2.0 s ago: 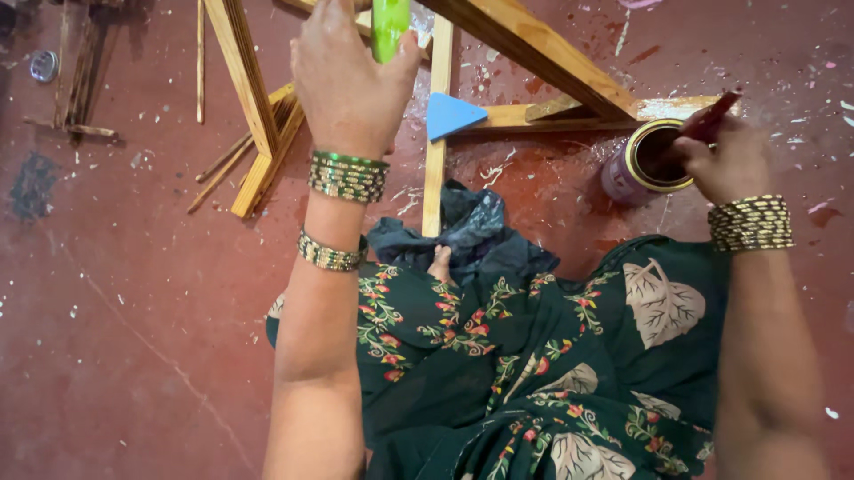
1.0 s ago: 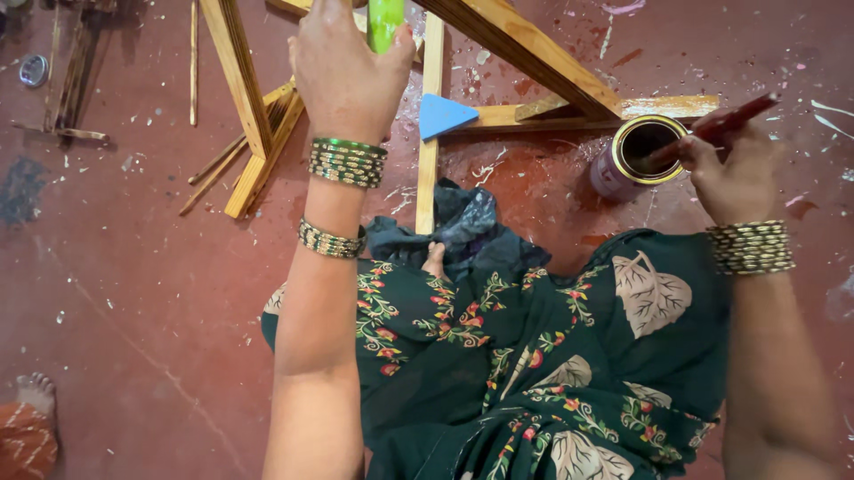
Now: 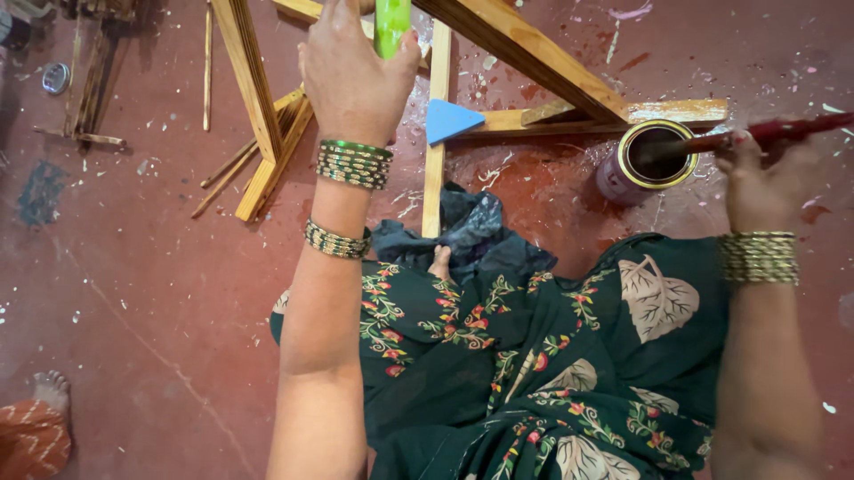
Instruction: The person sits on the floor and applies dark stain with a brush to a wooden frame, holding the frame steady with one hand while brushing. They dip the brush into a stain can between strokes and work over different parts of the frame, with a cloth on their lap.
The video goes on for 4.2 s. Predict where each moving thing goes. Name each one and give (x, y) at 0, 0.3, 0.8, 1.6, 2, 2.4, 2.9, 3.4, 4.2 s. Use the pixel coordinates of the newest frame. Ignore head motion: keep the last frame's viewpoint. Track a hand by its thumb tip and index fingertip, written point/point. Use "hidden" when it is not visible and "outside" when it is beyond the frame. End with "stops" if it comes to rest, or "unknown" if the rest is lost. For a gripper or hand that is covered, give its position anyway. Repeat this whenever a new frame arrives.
red-handled paintbrush: (747, 135) (751, 134) (748, 139) outside (628, 23) (686, 14) (711, 99) (737, 122) (769, 112)
left hand: (408, 36)/(367, 8) (407, 37)/(367, 8) (407, 36)/(368, 9) (410, 41)/(372, 16) (408, 46)/(371, 19) (402, 49)/(366, 20) (382, 65)/(347, 31) (351, 80)/(318, 48) (395, 155)/(325, 103)
right hand: (740, 134)/(753, 129) (753, 134)/(771, 126) (768, 139)/(778, 133) (692, 2)/(679, 9) (672, 6)/(668, 19) (738, 4)/(746, 11) (722, 86)/(735, 84) (740, 116)/(743, 116) (796, 115)/(812, 108)

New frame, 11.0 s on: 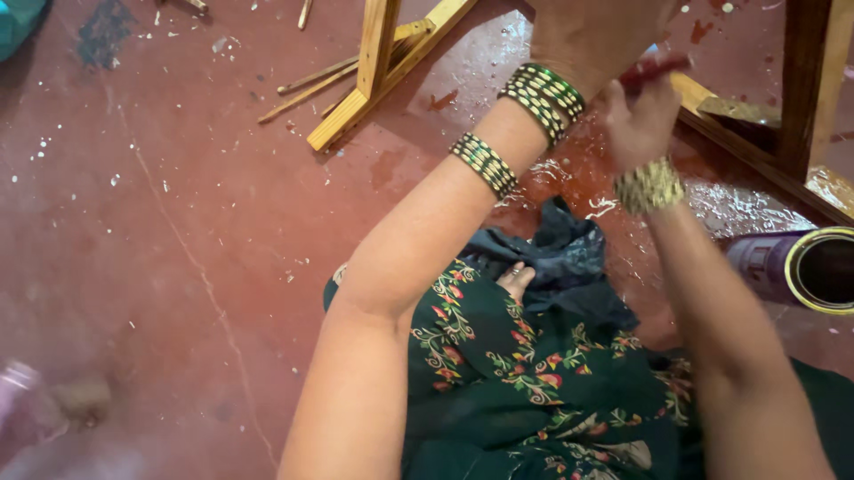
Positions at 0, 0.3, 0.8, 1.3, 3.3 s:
red-handled paintbrush: (647, 73) hidden hidden hidden (650, 118)
right hand: (600, 79)/(617, 74) (557, 7)/outside (513, 57)/(519, 42) (519, 133)/(520, 117) (621, 151)/(615, 140)

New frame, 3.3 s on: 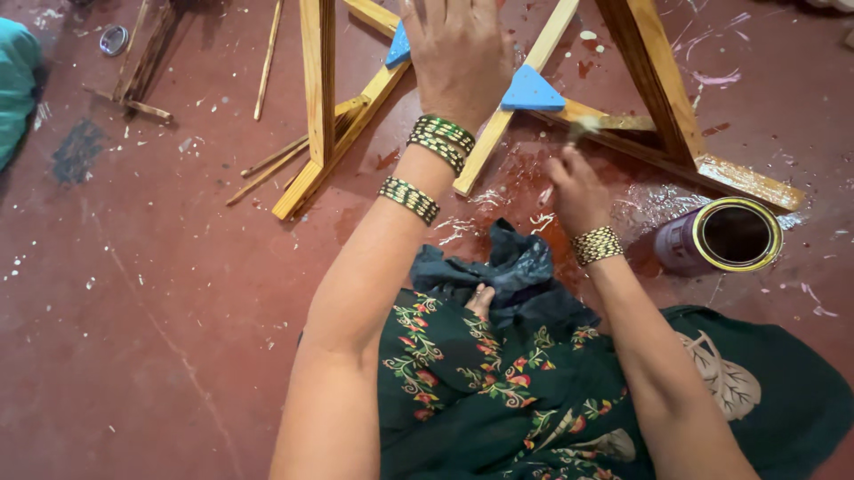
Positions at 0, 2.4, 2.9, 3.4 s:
red-handled paintbrush: (576, 144) (669, 172) (689, 159) (687, 117)
right hand: (561, 175)/(553, 167) (664, 172)/(674, 169) (684, 150)/(697, 142) (677, 105)/(692, 86)

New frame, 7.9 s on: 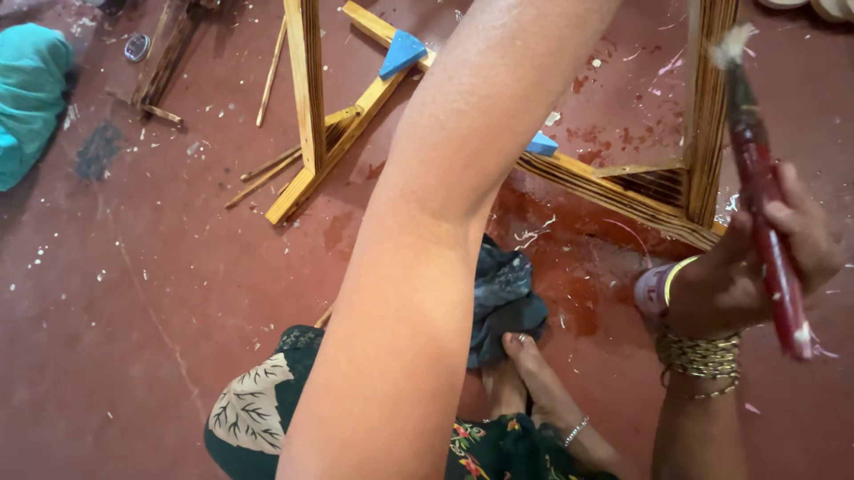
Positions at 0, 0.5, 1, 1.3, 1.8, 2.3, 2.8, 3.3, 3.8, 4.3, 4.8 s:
red-handled paintbrush: (761, 187) (752, 163) (788, 157) (782, 116) (801, 81) (665, 174) (648, 203) (633, 235) (646, 199) (648, 212) (644, 225)
right hand: (729, 211)/(763, 211) (742, 170)/(762, 163) (777, 162)/(804, 158) (796, 149)/(801, 142) (793, 115)/(798, 106) (663, 186)/(690, 171) (685, 204)/(698, 187) (619, 241)/(643, 221) (677, 209)/(703, 194) (661, 220)/(691, 197) (644, 242)/(668, 221)

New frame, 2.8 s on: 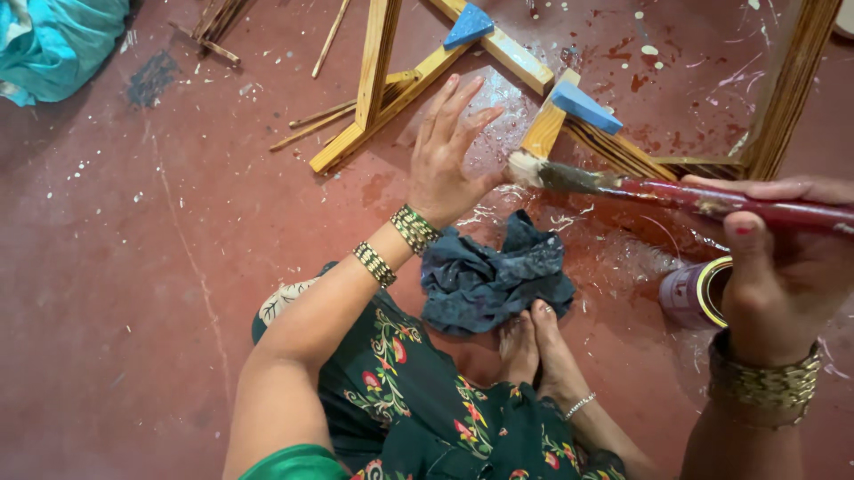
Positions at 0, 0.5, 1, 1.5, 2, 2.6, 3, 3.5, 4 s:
red-handled paintbrush: (694, 199) (674, 227) (690, 196) (694, 206) (687, 218) (689, 209) (676, 214) (699, 213) (681, 225)
left hand: (510, 171)/(501, 108) (511, 174)/(509, 114) (500, 172)/(515, 123) (502, 164)/(524, 140) (497, 164)/(519, 138) (491, 172)/(516, 139) (491, 170)/(512, 142) (488, 174)/(512, 143) (495, 173)/(506, 146)
right hand: (731, 204)/(747, 189) (658, 231)/(687, 214) (720, 210)/(748, 199) (705, 216)/(740, 196) (684, 235)/(711, 217) (649, 198)/(679, 188) (634, 208)/(663, 192) (681, 209)/(718, 196) (675, 231)/(717, 218)

